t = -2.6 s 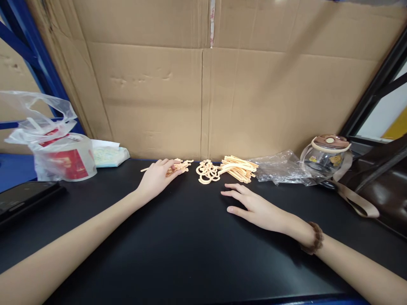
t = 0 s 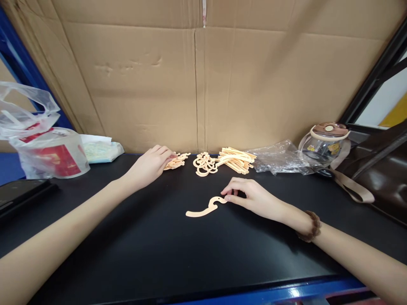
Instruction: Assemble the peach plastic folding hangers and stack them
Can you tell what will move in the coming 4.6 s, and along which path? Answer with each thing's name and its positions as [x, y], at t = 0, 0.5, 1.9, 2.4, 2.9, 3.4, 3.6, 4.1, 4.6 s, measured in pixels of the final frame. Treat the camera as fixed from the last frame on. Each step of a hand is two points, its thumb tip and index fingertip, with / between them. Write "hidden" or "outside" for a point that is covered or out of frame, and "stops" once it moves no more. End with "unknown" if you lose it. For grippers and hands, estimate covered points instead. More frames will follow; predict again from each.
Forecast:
peach S-curved flat hanger piece: [208, 210] [211, 206] [217, 208] [215, 212] [212, 210] [209, 225] stops
peach S-curved flat hanger piece: hidden [216, 203] [213, 210] [205, 215] [204, 213] [199, 215] stops
peach hanger hook: hidden hidden [221, 146] [214, 196] [215, 202] [207, 202] stops
peach grooved hanger arm: hidden hidden hidden hidden hidden [224, 185] [218, 188] [216, 183] [218, 191]
peach grooved hanger arm: hidden hidden hidden hidden hidden [227, 189] [218, 194] [215, 194] [218, 198]
left hand: [172, 159]/[175, 160] [213, 205]/[214, 208] [215, 214]/[227, 206] [219, 225]/[226, 199] [215, 218]/[227, 197] [214, 205]/[223, 188] [202, 191]/[207, 191] [196, 189]/[197, 190] [203, 196]/[197, 194]
right hand: [226, 198]/[222, 198] [221, 171]/[221, 170] [226, 148]/[224, 154] [222, 170]/[219, 172] [232, 156]/[234, 157] [219, 189]/[226, 193] [215, 197]/[222, 199] [220, 187]/[223, 191] [218, 180]/[214, 190]

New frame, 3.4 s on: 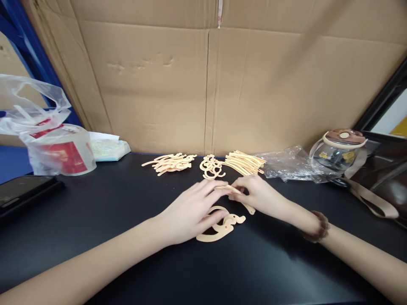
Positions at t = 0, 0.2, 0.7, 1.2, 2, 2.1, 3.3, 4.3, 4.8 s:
peach grooved hanger arm: [234, 191] [228, 193] [225, 187] [228, 196] [231, 193] [236, 192] [221, 197] [218, 198] [217, 196]
peach grooved hanger arm: [237, 195] [227, 199] [224, 200] [228, 204] [212, 188] [212, 187] [218, 189] stops
left hand: [226, 212]/[234, 194] [211, 195]/[216, 195] [204, 193]/[205, 194] [211, 201]/[205, 199] [208, 198]/[210, 190] [206, 198]/[211, 187] [205, 194]/[213, 189] [209, 197]/[213, 190] [209, 198]/[211, 193]
right hand: [228, 194]/[236, 198] [224, 202]/[232, 205] [230, 192]/[232, 196] [229, 185]/[223, 195] [247, 189]/[246, 191] [250, 186]/[251, 189] [238, 193]/[241, 193] [231, 200]/[233, 204] [233, 196]/[228, 188]

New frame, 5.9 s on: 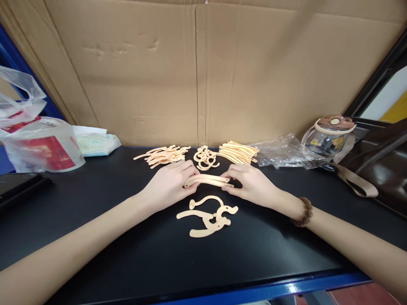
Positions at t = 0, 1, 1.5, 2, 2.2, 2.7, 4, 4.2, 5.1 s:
peach hanger hook: [210, 197] [210, 197] [210, 197] [213, 197] [215, 190] [216, 186] [240, 162] stops
peach grooved hanger arm: [207, 180] [209, 182] [209, 187] [210, 188] [198, 194] [210, 190] [211, 194] [211, 187] [205, 177]
left hand: [197, 181]/[196, 180] [199, 183]/[198, 180] [202, 188]/[201, 179] [207, 193]/[203, 190] [211, 203]/[204, 196] [199, 192]/[199, 193] [201, 193]/[199, 195] [200, 192]/[200, 195] [206, 173]/[200, 166]
right hand: [224, 186]/[224, 181] [224, 186]/[227, 183] [224, 188]/[221, 180] [219, 195]/[222, 200] [222, 185]/[227, 193] [226, 175]/[233, 185] [234, 155]/[235, 172] [235, 155]/[235, 169] [232, 159]/[232, 171]

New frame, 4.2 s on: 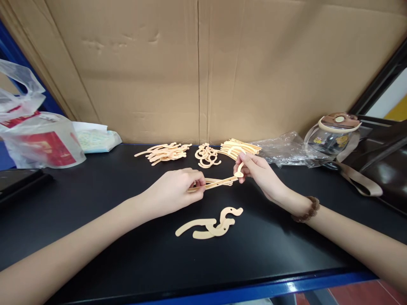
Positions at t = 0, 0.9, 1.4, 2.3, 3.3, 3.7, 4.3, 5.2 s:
peach hanger hook: [243, 160] [241, 160] [240, 161] [231, 165] [226, 172] [227, 173] [228, 177] [229, 177]
peach grooved hanger arm: [213, 185] [207, 174] [188, 160] [190, 181] [187, 189] [186, 189] [183, 190] [181, 190]
left hand: [202, 189]/[201, 192] [208, 171]/[202, 163] [183, 141]/[185, 154] [214, 188]/[208, 190] [223, 206]/[199, 207] [218, 198]/[198, 207] [214, 200]/[196, 210] [222, 209]/[197, 201]
right hand: [238, 152]/[237, 166] [235, 156]/[234, 169] [233, 158]/[231, 170] [227, 179]/[226, 174] [222, 187]/[222, 181] [220, 187]/[221, 183] [220, 191]/[219, 178] [218, 193]/[218, 174]

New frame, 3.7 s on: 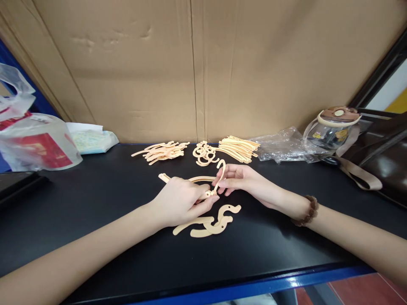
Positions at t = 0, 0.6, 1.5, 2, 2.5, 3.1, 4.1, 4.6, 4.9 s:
peach grooved hanger arm: [183, 188] [180, 189] [178, 189] [179, 189] [179, 188] [188, 194] [194, 179] stops
left hand: [215, 196]/[195, 206] [211, 198]/[194, 209] [220, 206]/[194, 200] [209, 197]/[194, 202] [209, 198]/[196, 199] [209, 196]/[208, 189] [208, 182]/[212, 183] [210, 188]/[211, 186] [209, 187]/[212, 191]
right hand: [217, 185]/[218, 181] [217, 189]/[216, 176] [215, 191]/[215, 172] [214, 194]/[211, 178] [213, 194]/[209, 173] [220, 185]/[217, 164] [224, 176]/[219, 156] [223, 180]/[216, 161] [224, 181]/[216, 161]

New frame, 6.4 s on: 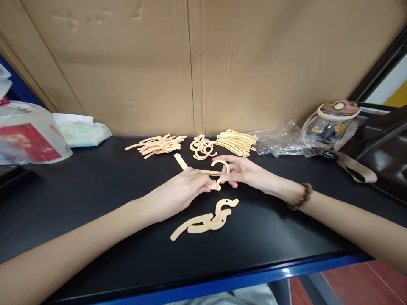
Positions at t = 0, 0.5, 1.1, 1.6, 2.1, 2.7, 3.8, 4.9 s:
peach hanger hook: [227, 168] [228, 162] [208, 140] [191, 133] [193, 135] [203, 133] [214, 157] [214, 162]
peach grooved hanger arm: [191, 174] [187, 171] [166, 158] [155, 169] [161, 168] [168, 168] [175, 177] [177, 187]
peach grooved hanger arm: [207, 171] [204, 172] [202, 172] [208, 167] [211, 160] [214, 168] [218, 177] [219, 181]
left hand: [210, 189]/[213, 192] [207, 179]/[209, 180] [190, 158]/[195, 155] [183, 155]/[182, 154] [192, 154]/[183, 154] [197, 161]/[194, 161] [203, 170]/[204, 179] [207, 181]/[202, 187]
right hand: [220, 179]/[212, 161] [220, 172]/[214, 154] [219, 171]/[216, 152] [226, 158]/[230, 171] [229, 153]/[230, 169] [217, 173]/[219, 174] [218, 183]/[229, 183] [217, 187]/[226, 182]

